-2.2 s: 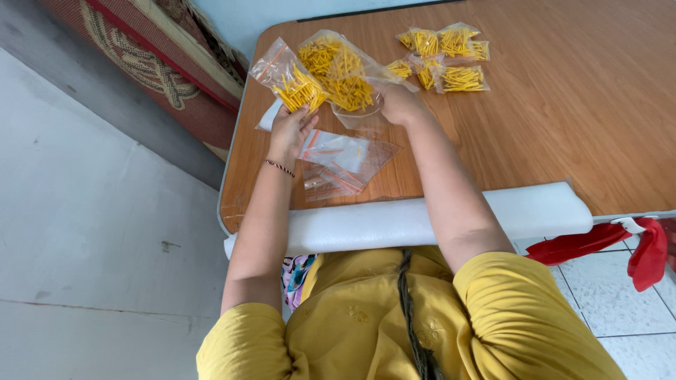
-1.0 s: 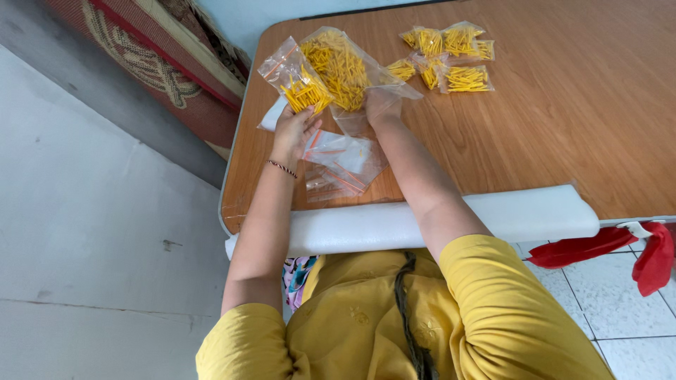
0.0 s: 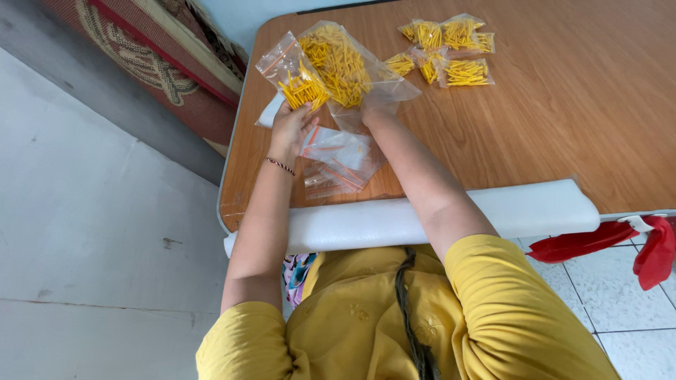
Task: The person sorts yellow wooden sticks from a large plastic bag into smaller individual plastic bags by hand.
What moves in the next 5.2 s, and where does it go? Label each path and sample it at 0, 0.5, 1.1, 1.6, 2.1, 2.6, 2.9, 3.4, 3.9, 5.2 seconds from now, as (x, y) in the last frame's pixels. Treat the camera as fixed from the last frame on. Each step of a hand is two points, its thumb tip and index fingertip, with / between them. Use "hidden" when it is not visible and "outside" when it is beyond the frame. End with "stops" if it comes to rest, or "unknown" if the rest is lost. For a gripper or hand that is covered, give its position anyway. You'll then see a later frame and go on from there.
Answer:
small zip bag of yellow sticks: (295, 76) (294, 77) (299, 78) (301, 81) (303, 82) (304, 83) stops
right hand: (370, 95)/(375, 94) (358, 104)/(368, 100) (376, 123)/(381, 126) (377, 123)/(380, 126) (377, 118)/(382, 122) (378, 114)/(383, 116) (368, 114)/(378, 109) (375, 113)/(380, 109) (376, 128)/(375, 122) (374, 103)/(376, 106)

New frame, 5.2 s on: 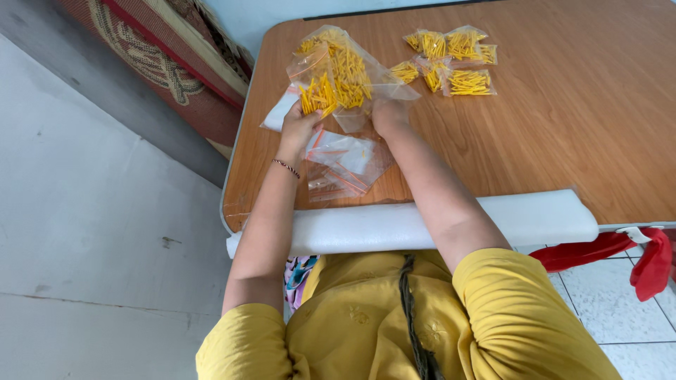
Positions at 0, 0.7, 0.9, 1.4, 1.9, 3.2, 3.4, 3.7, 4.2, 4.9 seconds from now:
small zip bag of yellow sticks: (315, 87) (322, 89) (323, 88) (324, 91) (334, 100) (306, 88) (303, 87) (310, 92) (325, 99) (333, 108)
small bunch of yellow sticks: hidden hidden hidden (377, 124) (367, 84) hidden hidden hidden hidden hidden
yellow stick: hidden hidden hidden hidden (389, 116) (389, 116) (389, 116) (385, 117) (380, 118) (353, 91)
left hand: (321, 110)/(314, 99) (321, 113)/(318, 100) (322, 113)/(319, 101) (320, 112)/(318, 99) (317, 119)/(322, 104) (320, 111)/(313, 100) (322, 107)/(310, 98) (326, 109)/(315, 102) (331, 119)/(322, 107) (328, 124)/(329, 116)
right hand: (378, 108)/(380, 111) (377, 109)/(376, 116) (375, 108)/(375, 112) (380, 122)/(380, 128) (372, 85)/(370, 87) (404, 122)/(399, 117) (398, 111)/(387, 109) (382, 118)/(388, 114) (381, 117)/(382, 118) (346, 93)/(338, 88)

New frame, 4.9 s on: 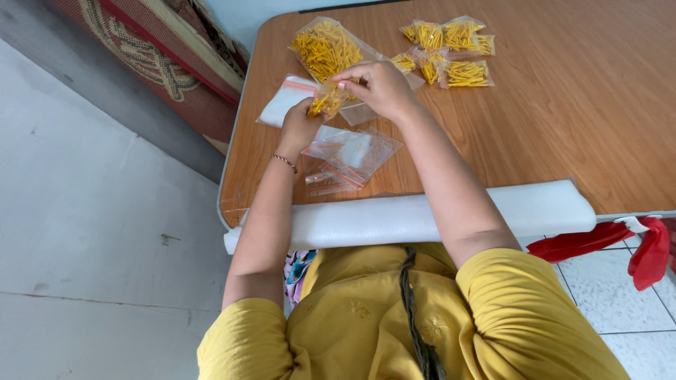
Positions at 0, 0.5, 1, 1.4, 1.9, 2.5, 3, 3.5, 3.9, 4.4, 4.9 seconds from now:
small zip bag of yellow sticks: (328, 99) (311, 89) (310, 91) (313, 91) (312, 92) (322, 95) (310, 90) stops
large plastic bag of yellow sticks: (335, 59) (335, 59) (335, 59) (344, 65) (343, 66) (344, 65) (343, 66) (343, 67) (346, 73) stops
left hand: (324, 116)/(325, 108) (310, 92)/(315, 97) (311, 92)/(308, 97) (319, 102)/(312, 97) (319, 102)/(309, 98) (326, 110)/(313, 96) (322, 102)/(308, 95) (319, 102)/(307, 95) (318, 103)/(305, 96) (320, 105)/(308, 98) (321, 104)/(310, 99)
right hand: (341, 84)/(332, 78) (359, 75)/(360, 78) (388, 119)/(383, 105) (379, 128)/(368, 87) (376, 105)/(365, 90) (365, 106)/(360, 104) (369, 104)/(361, 101) (363, 103)/(361, 99) (366, 103)/(363, 101) (357, 110)/(362, 102) (360, 108)/(362, 103)

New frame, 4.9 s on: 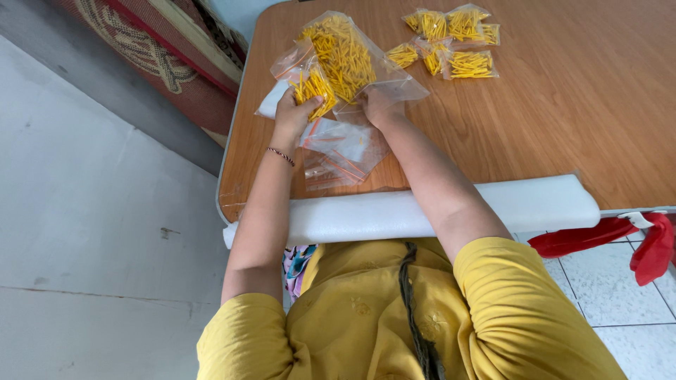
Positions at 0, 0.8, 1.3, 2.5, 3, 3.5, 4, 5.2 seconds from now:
small zip bag of yellow sticks: (307, 82) (311, 82) (312, 80) (320, 82) (320, 84) (321, 85) (326, 88) (293, 69)
small bunch of yellow sticks: hidden hidden hidden (366, 115) (370, 110) (369, 123) (336, 72) hidden
left hand: (321, 96)/(310, 91) (324, 98)/(313, 89) (325, 96)/(313, 85) (321, 98)/(313, 85) (322, 100)/(316, 86) (322, 102)/(316, 86) (321, 103)/(321, 90) (321, 89)/(299, 76)
right hand: (361, 100)/(363, 95) (367, 88)/(367, 99) (358, 99)/(358, 97) (376, 115)/(377, 120) (377, 107)/(377, 112) (375, 116)/(372, 120) (345, 73)/(338, 71) (391, 110)/(388, 113)

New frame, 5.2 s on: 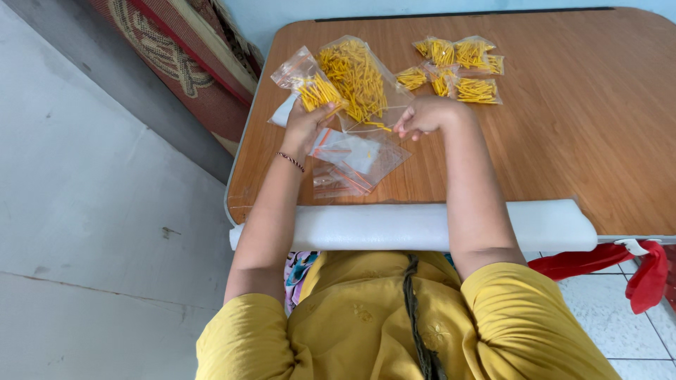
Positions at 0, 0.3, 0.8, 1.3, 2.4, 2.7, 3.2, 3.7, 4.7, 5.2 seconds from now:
left hand: (336, 104)/(316, 91) (322, 91)/(313, 89) (318, 91)/(317, 92) (328, 99)/(321, 97) (333, 104)/(323, 100) stops
right hand: (402, 129)/(398, 131) (415, 135)/(407, 136) (402, 133)/(394, 91) (377, 120)/(376, 99) (373, 122)/(374, 124) (376, 119)/(376, 120) (362, 119)/(360, 115) (371, 115)/(366, 113) (374, 111)/(369, 118) (364, 123)/(363, 122)

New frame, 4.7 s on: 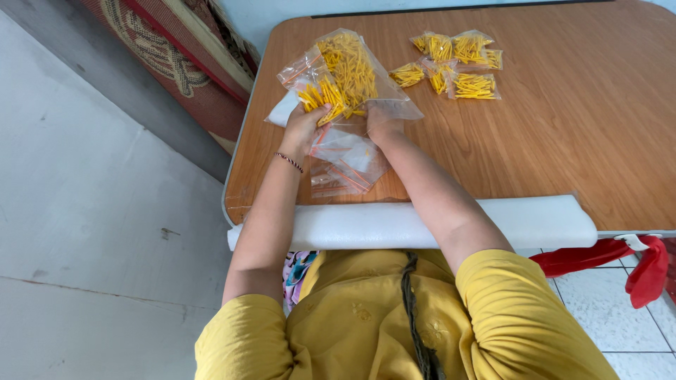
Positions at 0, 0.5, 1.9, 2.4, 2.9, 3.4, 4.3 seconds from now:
small zip bag of yellow sticks: (316, 89) (316, 89) (327, 94) (332, 101) (342, 111) (347, 111) (344, 106)
small bunch of yellow sticks: hidden hidden (367, 142) (359, 94) (361, 101) (363, 107) hidden
left hand: (331, 102)/(320, 97) (330, 103)/(320, 98) (329, 111)/(324, 99) (323, 116)/(327, 99) (321, 117)/(332, 103) (325, 122)/(331, 105) (337, 121)/(337, 101)
right hand: (371, 108)/(366, 114) (362, 120)/(361, 119) (367, 144)/(377, 146) (366, 99)/(361, 99) (368, 108)/(370, 101) (370, 114)/(370, 114) (359, 94)/(359, 89)

